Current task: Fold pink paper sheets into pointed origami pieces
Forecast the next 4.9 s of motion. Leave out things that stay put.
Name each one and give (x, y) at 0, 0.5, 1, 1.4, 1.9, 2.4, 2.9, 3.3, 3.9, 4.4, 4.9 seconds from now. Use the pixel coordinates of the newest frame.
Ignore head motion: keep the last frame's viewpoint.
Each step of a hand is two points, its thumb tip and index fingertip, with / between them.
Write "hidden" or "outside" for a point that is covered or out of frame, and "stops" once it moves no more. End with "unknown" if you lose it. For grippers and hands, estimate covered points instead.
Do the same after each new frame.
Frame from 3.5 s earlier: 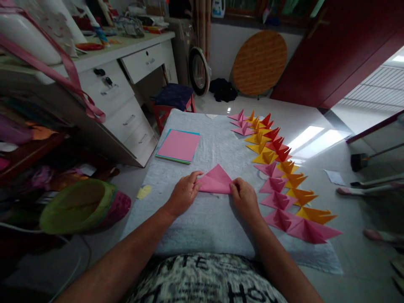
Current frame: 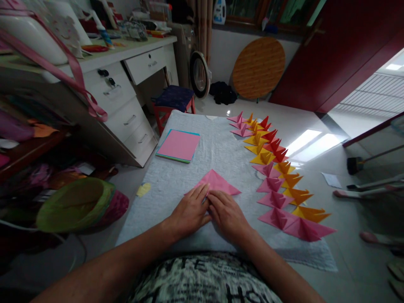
pink origami paper sheet: (213, 183) (213, 184) (212, 186) (214, 183) (212, 185) (212, 186) (214, 185) (209, 192) (207, 193) (209, 192) (209, 187)
left hand: (212, 215)/(213, 195) (198, 219)/(198, 198) (188, 219)/(186, 200) (199, 211)/(206, 198) (189, 215)/(192, 200) (196, 198)/(196, 188) (201, 171)/(194, 168) (199, 184)/(195, 170) (194, 192)/(198, 179) (202, 192)/(207, 184) (200, 184)/(198, 178)
right hand: (213, 205)/(206, 196) (210, 221)/(210, 196) (227, 217)/(234, 193) (212, 219)/(213, 193) (227, 220)/(232, 195) (232, 196)/(230, 188) (237, 176)/(238, 173) (218, 192)/(211, 189) (214, 197)/(209, 194) (217, 195)/(211, 190) (230, 189)/(231, 177)

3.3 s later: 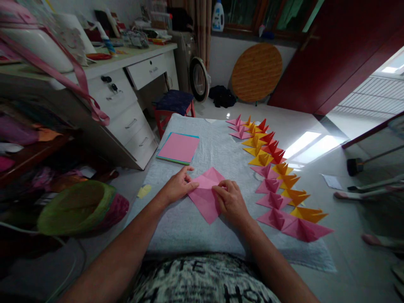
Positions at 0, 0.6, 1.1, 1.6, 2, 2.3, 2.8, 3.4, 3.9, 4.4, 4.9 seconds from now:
pink origami paper sheet: (208, 193) (206, 194) (208, 193) (208, 188) (208, 188) (210, 188) (208, 184) (208, 190) (207, 197) (206, 193) (207, 191)
left hand: (198, 185)/(195, 172) (193, 193)/(197, 180) (201, 193)/(206, 185) (199, 186)/(197, 179) (203, 189)/(201, 179) (203, 190)/(204, 179) (201, 183)/(202, 184) (208, 190)/(206, 188) (210, 191)/(206, 195) (206, 188)/(203, 190) (210, 188)/(207, 190)
right hand: (217, 193)/(210, 190) (213, 198)/(208, 195) (216, 196)/(210, 191) (229, 190)/(229, 179) (226, 190)/(223, 185) (224, 191)/(222, 182) (223, 188)/(219, 189) (214, 186)/(213, 178) (209, 185)/(210, 189) (215, 190)/(211, 182) (217, 203)/(214, 204)

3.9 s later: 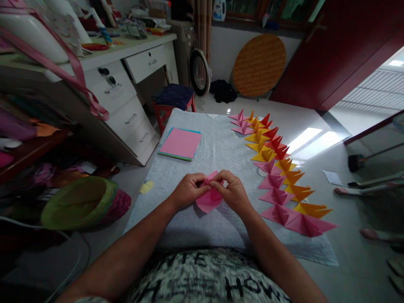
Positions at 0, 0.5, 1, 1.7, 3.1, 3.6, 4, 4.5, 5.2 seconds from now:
pink origami paper sheet: (210, 193) (209, 189) (210, 187) (213, 183) (212, 183) (212, 185) (211, 182) (209, 182) (206, 182)
left hand: (214, 188)/(210, 191) (209, 184)/(206, 186) (213, 185)/(210, 186) (216, 179)/(216, 171) (205, 186)/(210, 171) (207, 192)/(206, 190) (205, 190)/(203, 192) (207, 191)/(210, 181) (192, 179)/(200, 166)
right hand: (212, 181)/(213, 185) (218, 187)/(215, 178) (222, 199)/(219, 200) (204, 218)/(199, 215) (206, 215)/(201, 214) (215, 203)/(211, 203) (214, 203)/(210, 205) (212, 204)/(206, 198) (208, 203)/(203, 196)

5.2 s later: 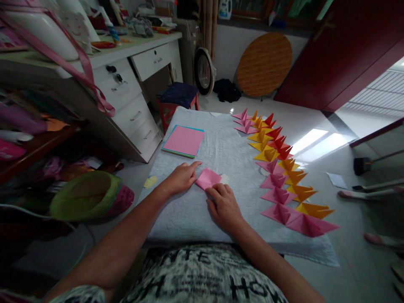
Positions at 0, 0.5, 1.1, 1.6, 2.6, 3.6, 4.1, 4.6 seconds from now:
pink origami paper sheet: (208, 179) (208, 179) (208, 181) (210, 183) (214, 183) (216, 187) (214, 188) (213, 190)
left hand: (194, 176)/(202, 163) (205, 209)/(209, 188) (206, 217)/(211, 196) (205, 219)/(211, 199) (206, 196)/(202, 176) (211, 193)/(208, 177) (209, 184)/(206, 183) (207, 189)/(209, 187)
right hand: (209, 200)/(205, 193) (208, 200)/(205, 188) (219, 179)/(216, 175) (217, 193)/(211, 188) (219, 188)/(225, 171) (219, 192)/(219, 188) (221, 189)/(222, 184) (221, 188)/(222, 180)

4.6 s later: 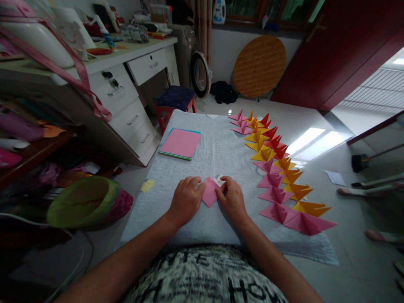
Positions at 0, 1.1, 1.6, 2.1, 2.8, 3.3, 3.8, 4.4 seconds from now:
pink origami paper sheet: (210, 191) (208, 190) (205, 185) (204, 191) (210, 190) (210, 189) (215, 187) (216, 175)
left hand: (204, 191)/(207, 189) (207, 226)/(214, 204) (208, 228)/(215, 206) (204, 232)/(208, 202) (203, 215)/(205, 188) (207, 202)/(208, 189) (214, 187)/(212, 189) (215, 180)/(211, 177)
right hand: (219, 189)/(219, 181) (219, 186)/(225, 171) (210, 193)/(202, 187) (204, 202)/(200, 186) (223, 195)/(215, 176) (218, 191)/(215, 185) (216, 186)/(219, 185) (232, 165)/(228, 173)

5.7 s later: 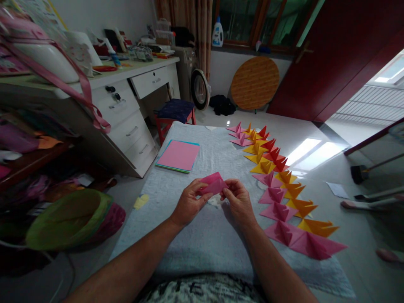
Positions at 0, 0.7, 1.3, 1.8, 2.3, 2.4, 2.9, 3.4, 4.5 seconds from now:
left hand: (212, 193)/(211, 190) (210, 191)/(208, 186) (211, 192)/(194, 167) (213, 195)/(206, 174) (211, 195)/(205, 180) (211, 194)/(204, 183) (208, 196)/(213, 194) (210, 197)/(214, 191) (211, 197)/(210, 183)
right hand: (223, 188)/(225, 184) (222, 189)/(225, 188) (221, 191)/(224, 188) (222, 191)/(223, 184) (221, 192)/(222, 191) (220, 193)/(221, 194) (222, 191)/(224, 187) (223, 189)/(225, 187) (220, 199)/(211, 193)

